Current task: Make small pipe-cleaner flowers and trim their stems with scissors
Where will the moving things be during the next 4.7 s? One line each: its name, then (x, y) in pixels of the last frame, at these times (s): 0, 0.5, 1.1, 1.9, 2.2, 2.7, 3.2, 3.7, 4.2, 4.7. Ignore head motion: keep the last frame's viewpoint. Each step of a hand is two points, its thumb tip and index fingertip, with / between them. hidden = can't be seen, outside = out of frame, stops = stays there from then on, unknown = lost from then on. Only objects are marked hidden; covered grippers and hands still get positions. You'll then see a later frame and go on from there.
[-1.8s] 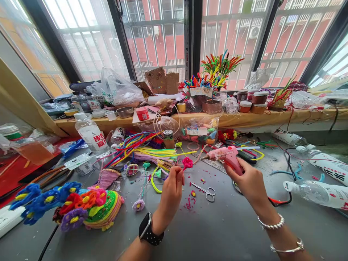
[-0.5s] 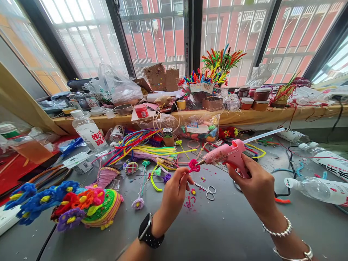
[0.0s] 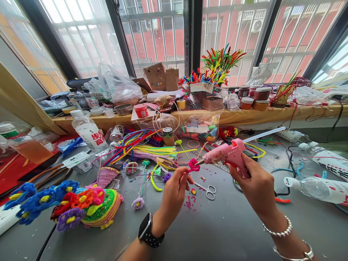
magenta pipe-cleaner flower: (194, 165) (194, 165) (194, 165) (194, 166) (194, 166) (194, 166) (192, 164) (163, 152) (151, 149) (168, 158)
pink hot glue gun: (228, 152) (228, 152) (228, 152) (228, 153) (229, 154) (231, 155) (237, 152) (219, 160) (219, 165) (219, 165)
left hand: (186, 175)/(189, 174) (186, 176)/(189, 174) (186, 176)/(189, 174) (186, 176)/(189, 174) (186, 176)/(190, 174) (187, 176)/(190, 175) (186, 175)/(188, 173) (166, 164)/(166, 163) (155, 160)/(155, 159) (179, 168)/(173, 171)
right hand: (232, 165)/(237, 154) (233, 165)/(236, 155) (234, 165)/(236, 154) (234, 166)/(238, 155) (234, 165)/(239, 156) (234, 166)/(240, 158) (235, 164)/(245, 155) (219, 166)/(224, 165) (202, 188)/(199, 190) (194, 187)/(193, 189)

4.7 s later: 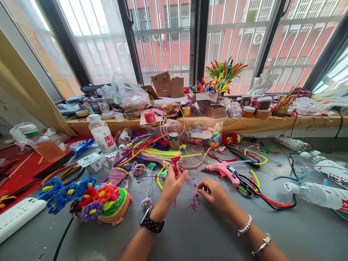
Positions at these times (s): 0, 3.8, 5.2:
magenta pipe-cleaner flower: (176, 160) (185, 169) (176, 166)
left hand: (185, 170)/(180, 173) (195, 181)/(186, 183) (194, 175)/(182, 181)

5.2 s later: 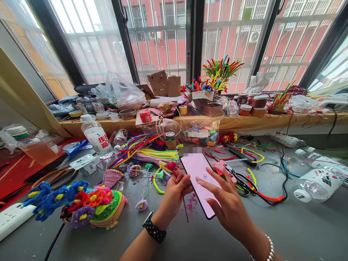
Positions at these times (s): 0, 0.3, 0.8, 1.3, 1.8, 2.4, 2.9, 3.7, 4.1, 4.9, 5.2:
magenta pipe-cleaner flower: (172, 167) (172, 166) (172, 167) (173, 166) (177, 166) (176, 160) (171, 165) (169, 166) (175, 167) stops
smartphone: (203, 183) (203, 183) (204, 184) (205, 185) (209, 190) (201, 189) (201, 185) (200, 185) (211, 187) (207, 186) (209, 189)
right hand: (210, 198)/(202, 181) (219, 195)/(211, 181) (220, 195)/(212, 179) (221, 189)/(217, 175) (226, 181)/(218, 169) (218, 189)/(210, 174) (190, 211)/(213, 174) (206, 186)/(202, 176) (217, 176)/(209, 170) (199, 192)/(214, 166) (214, 180)/(213, 167)

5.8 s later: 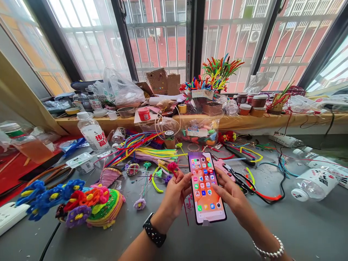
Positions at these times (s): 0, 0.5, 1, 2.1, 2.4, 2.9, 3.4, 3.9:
right hand: (215, 182)/(212, 168) (219, 180)/(213, 168) (216, 183)/(213, 169) (220, 180)/(213, 168) (222, 184)/(215, 165) (226, 188)/(213, 170) (226, 188)/(214, 169) (240, 186)/(212, 181)

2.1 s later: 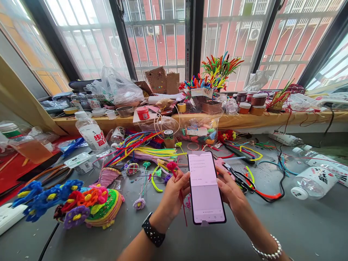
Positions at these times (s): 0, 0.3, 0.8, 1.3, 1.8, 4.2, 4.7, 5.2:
magenta pipe-cleaner flower: (172, 167) (173, 167) (173, 167) (174, 166) (174, 167) (171, 159) (173, 164) (179, 168)
smartphone: (206, 187) (206, 188) (207, 189) (208, 192) (207, 191) (317, 209) stops
left hand: (191, 174)/(179, 181) (191, 174)/(179, 182) (192, 175)/(180, 181) (192, 176)/(180, 182) (191, 175)/(179, 182) (174, 164)/(176, 167) (186, 177)/(176, 177) (189, 185)/(182, 181)
right hand: (219, 179)/(213, 167) (221, 183)/(215, 164) (225, 187)/(212, 169) (225, 187)/(213, 168) (239, 185)/(211, 180) (200, 189)/(197, 190) (190, 188)/(189, 189) (192, 186)/(188, 183)

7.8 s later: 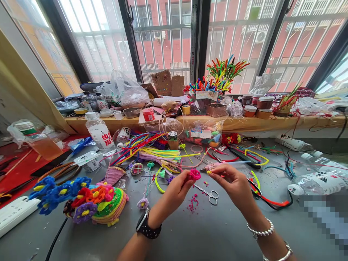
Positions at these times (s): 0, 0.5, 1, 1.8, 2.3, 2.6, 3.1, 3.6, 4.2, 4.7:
magenta pipe-cleaner flower: (195, 175) (198, 181) stops
small yellow flower center: (208, 172) (206, 178) (201, 182) stops
left hand: (193, 180)/(195, 183) (194, 183)/(199, 191) stops
right hand: (212, 175)/(211, 175) (213, 180)/(207, 178) (210, 184)/(203, 182) (209, 183)/(203, 182) (210, 182)/(204, 181) (210, 182)/(205, 182) (209, 181)/(205, 179) (208, 181)/(204, 183) stops

